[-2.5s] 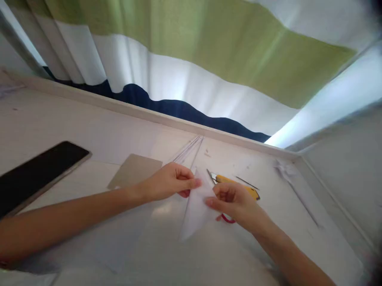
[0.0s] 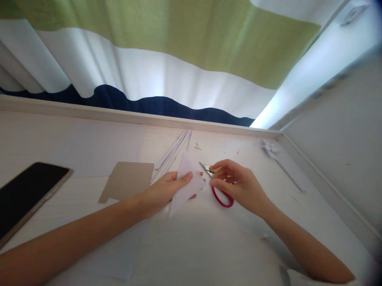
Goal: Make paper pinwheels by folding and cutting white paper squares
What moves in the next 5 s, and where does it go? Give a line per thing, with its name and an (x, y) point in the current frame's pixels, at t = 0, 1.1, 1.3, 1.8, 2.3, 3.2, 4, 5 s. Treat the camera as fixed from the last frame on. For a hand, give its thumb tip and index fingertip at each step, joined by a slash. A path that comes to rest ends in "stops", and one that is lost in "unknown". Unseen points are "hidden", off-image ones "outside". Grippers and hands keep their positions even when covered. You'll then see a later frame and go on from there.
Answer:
folded white paper triangle: (186, 182) (171, 162) (170, 160) (173, 164) (174, 165) stops
red-handled scissors: (217, 186) (225, 180) (217, 192) (220, 197) stops
left hand: (196, 175)/(202, 181) (192, 166)/(194, 168) (191, 165)/(193, 169) (196, 171)/(196, 176) (197, 173)/(197, 175) (198, 173)/(198, 177) stops
right hand: (210, 182)/(212, 172) (233, 192)/(210, 182) (223, 209)/(203, 197) (228, 206)/(206, 206) (227, 207)/(206, 205) (226, 205)/(208, 205) (224, 205)/(207, 206) (226, 208)/(212, 213)

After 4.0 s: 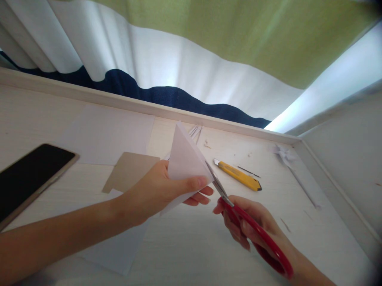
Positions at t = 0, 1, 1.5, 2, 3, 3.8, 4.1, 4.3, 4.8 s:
folded white paper triangle: (185, 167) (185, 168) (186, 168) (186, 169) (190, 177) stops
left hand: (212, 178)/(210, 181) (213, 180)/(209, 184) (212, 180)/(210, 183) (212, 180)/(210, 185) (216, 190)/(214, 192) stops
right hand: (238, 217)/(215, 214) (239, 221)/(221, 222) (239, 222)/(222, 222) (239, 223)/(224, 223) (235, 228)/(222, 226) (231, 225)/(224, 229) stops

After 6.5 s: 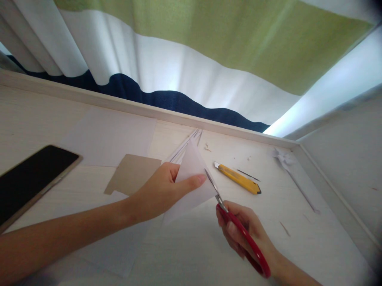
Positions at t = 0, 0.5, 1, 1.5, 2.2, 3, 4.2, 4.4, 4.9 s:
folded white paper triangle: (192, 184) (192, 186) (192, 187) (192, 187) (193, 194) (194, 196) (194, 200) stops
left hand: (208, 179)/(200, 194) (209, 181)/(202, 198) (210, 182)/(202, 199) (210, 183)/(203, 200) (211, 188)/(204, 204) (211, 189)/(202, 206) (210, 192)/(202, 209) stops
right hand: (227, 225)/(225, 232) (234, 228)/(218, 229) (230, 227)/(222, 234) (228, 226)/(224, 236) (229, 230)/(217, 229) (226, 231)/(221, 235) (222, 231)/(219, 235) (221, 231)/(220, 236) (222, 235)/(216, 233)

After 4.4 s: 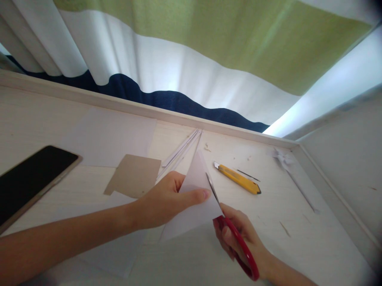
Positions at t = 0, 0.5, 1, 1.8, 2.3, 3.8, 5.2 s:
folded white paper triangle: (194, 201) (194, 202) (195, 205) (195, 203) (195, 203) (197, 212) (198, 217)
left hand: (211, 194)/(202, 209) (211, 194)/(202, 211) (212, 198)/(203, 216) (207, 182)/(196, 203) (206, 182)/(196, 204) (208, 187)/(199, 209) (211, 193)/(205, 213)
right hand: (221, 232)/(220, 236) (222, 236)/(216, 233) (223, 233)/(217, 235) (221, 230)/(217, 236) (222, 230)/(218, 239) (223, 233)/(217, 237) (217, 238)/(212, 232)

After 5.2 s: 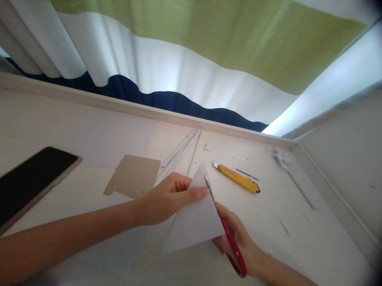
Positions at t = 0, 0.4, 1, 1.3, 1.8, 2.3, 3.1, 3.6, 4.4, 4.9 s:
folded white paper triangle: (197, 216) (196, 216) (197, 217) (198, 221) (197, 225) (198, 224) (197, 221) (196, 219) (196, 226) (196, 227)
left hand: (210, 192)/(204, 212) (210, 191)/(202, 212) (210, 190)/(203, 212) (210, 195)/(206, 216) (211, 197)/(206, 218) (210, 196)/(204, 216) (202, 184)/(186, 204) (202, 183)/(185, 203) (204, 186)/(187, 207) (204, 185)/(186, 207)
right hand: (216, 237)/(211, 231) (218, 231)/(210, 233) (220, 236)/(208, 236) (216, 239)/(203, 223) (218, 235)/(205, 229) (217, 236)/(208, 234) (216, 237)/(204, 226) (217, 237)/(201, 221) (215, 241)/(200, 229) (218, 240)/(204, 236)

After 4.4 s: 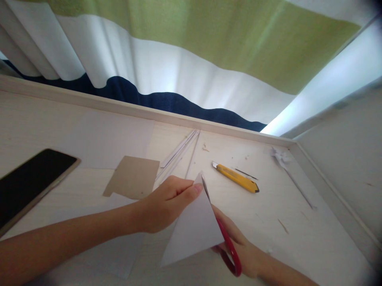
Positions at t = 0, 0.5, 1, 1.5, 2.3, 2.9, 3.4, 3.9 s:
folded white paper triangle: (195, 226) (195, 227) (196, 228) (196, 230) (195, 235) stops
right hand: (213, 240)/(199, 229) (217, 239)/(203, 236) (217, 237)/(203, 238) (217, 235)/(196, 223) (215, 235)/(198, 232) (215, 240)/(199, 233) unknown

